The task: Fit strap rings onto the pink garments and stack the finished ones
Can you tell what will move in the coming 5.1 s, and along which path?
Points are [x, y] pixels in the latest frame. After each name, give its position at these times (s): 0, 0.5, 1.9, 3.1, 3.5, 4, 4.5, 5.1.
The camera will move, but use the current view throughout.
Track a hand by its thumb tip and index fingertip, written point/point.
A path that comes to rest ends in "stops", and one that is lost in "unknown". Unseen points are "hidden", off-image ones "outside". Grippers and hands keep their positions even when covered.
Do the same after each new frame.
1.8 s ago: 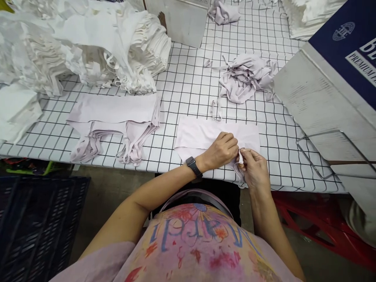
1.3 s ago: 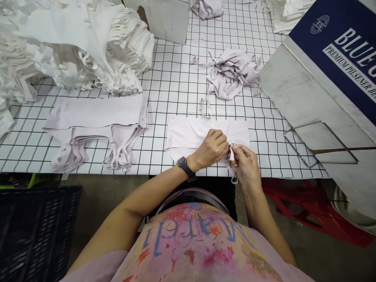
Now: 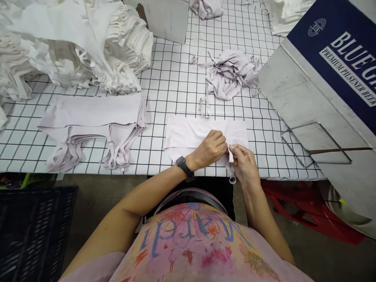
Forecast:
pale pink strappy garment: [202, 133] [203, 134] [209, 146] stops
left hand: [227, 146]/[221, 152] [226, 146]/[221, 151] [178, 156]/[191, 150] [197, 145]/[198, 147] [201, 129]/[196, 133] [196, 134]/[199, 136] [192, 136]/[194, 132] [194, 138]/[193, 139]
right hand: [228, 147]/[233, 157] [227, 148]/[235, 158] [175, 185]/[176, 179] [230, 218]/[228, 220] [226, 212]/[220, 211] [246, 210]/[242, 209] [247, 197]/[241, 182] [241, 176]/[234, 168]

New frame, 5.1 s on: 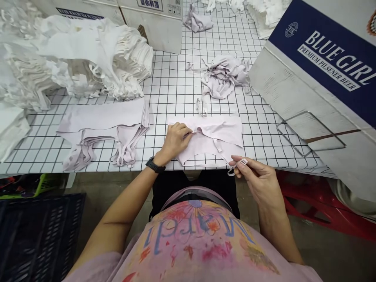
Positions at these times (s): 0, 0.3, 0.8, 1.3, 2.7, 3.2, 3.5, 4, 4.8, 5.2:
left hand: [193, 133]/[192, 135] [192, 135]/[192, 137] [193, 138]/[193, 139] [194, 140]/[193, 143] [194, 140]/[191, 148] [193, 141]/[192, 148] [194, 140]/[192, 145] [193, 141]/[193, 148] [173, 135]/[175, 132] [171, 121]/[173, 122]
right hand: [237, 162]/[231, 156] [236, 158]/[230, 157] [214, 153]/[213, 155] [198, 141]/[199, 148] [198, 140]/[200, 148] [198, 142]/[200, 150] [197, 141]/[201, 149] [193, 144]/[203, 151] [240, 128]/[241, 123] [239, 120]/[242, 120]

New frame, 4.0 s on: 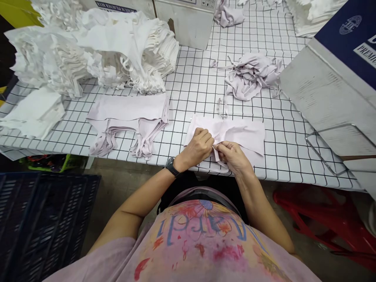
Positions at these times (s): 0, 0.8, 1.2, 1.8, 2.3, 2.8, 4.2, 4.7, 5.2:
pale pink strappy garment: [227, 135] [227, 141] [226, 139] [228, 143] [230, 143] [230, 147] [274, 97] [268, 122] [152, 209]
left hand: [211, 142]/[210, 149] [191, 133]/[194, 130] [190, 118]/[192, 120] [190, 124]/[193, 124] [190, 134]/[192, 139] [184, 129]/[185, 130] [128, 29]/outside [138, 44]/[138, 37] [15, 205]/outside
right hand: [211, 145]/[221, 154] [264, 133]/[264, 129] [263, 125]/[267, 125] [268, 133]/[264, 129] [272, 140]/[267, 133] [281, 139]/[279, 132] outside unknown

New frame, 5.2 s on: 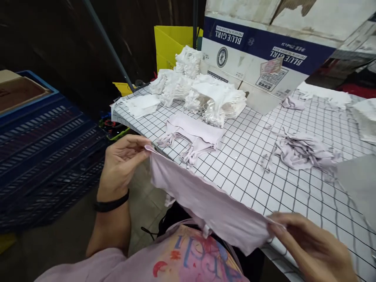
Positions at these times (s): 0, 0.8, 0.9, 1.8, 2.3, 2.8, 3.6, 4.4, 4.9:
pale pink strappy garment: [207, 202] [195, 132] [195, 132] [197, 131] [193, 129] stops
pale pink strappy garment: hidden hidden hidden hidden hidden [306, 147] [339, 157] [316, 217] [347, 277]
left hand: [153, 151]/[150, 142] [175, 113]/[178, 110] [176, 113]/[179, 111] [181, 116]/[184, 112] [207, 148]/[209, 136] [218, 143]/[221, 134] [308, 160]/[301, 161] [313, 185]/[296, 175] [315, 203]/[303, 191]

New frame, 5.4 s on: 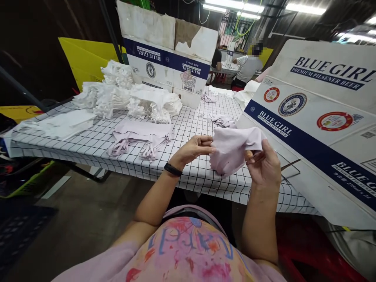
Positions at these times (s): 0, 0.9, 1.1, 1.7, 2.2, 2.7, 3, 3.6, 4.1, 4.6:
pale pink strappy garment: [233, 149] [231, 133] [220, 132] [212, 126] [222, 121] [224, 130] [226, 129] [229, 134] [215, 129] [222, 114]
left hand: [218, 150]/[217, 142] [225, 112]/[220, 116] [230, 110]/[225, 114] [218, 107]/[215, 108] [228, 113]/[225, 116] [218, 136]/[218, 139] [220, 149]/[220, 143] [221, 148]/[219, 156] [219, 121]/[218, 129] [222, 110]/[226, 108]
right hand: [262, 138]/[256, 142] [262, 130]/[264, 127] [246, 134]/[254, 127] [224, 139]/[226, 136] [213, 138]/[211, 141] [237, 129]/[225, 125] [243, 127]/[233, 123] [249, 129]/[238, 125] [228, 136]/[222, 142] [215, 134]/[219, 131]

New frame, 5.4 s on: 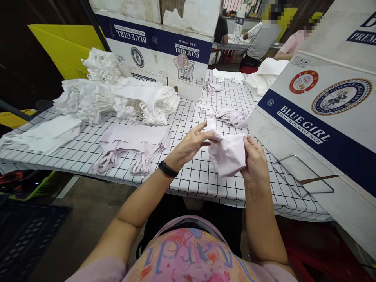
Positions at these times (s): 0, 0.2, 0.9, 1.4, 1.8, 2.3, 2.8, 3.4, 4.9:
pale pink strappy garment: [228, 153] [230, 151] [222, 153] [218, 144] [227, 151] [236, 149] [242, 142] [225, 148] [200, 155]
left hand: [218, 133]/[218, 123] [222, 148]/[225, 141] [220, 128]/[213, 140] [197, 116]/[202, 112] [221, 166]/[219, 138] [192, 141]/[196, 130] [179, 120]/[179, 116] [215, 148]/[231, 151] [174, 143]/[171, 145]
right hand: [243, 135]/[240, 137] [249, 130]/[245, 133] [229, 156]/[230, 136] [239, 141]/[239, 142] [244, 129]/[242, 130] [261, 130]/[260, 132] unknown

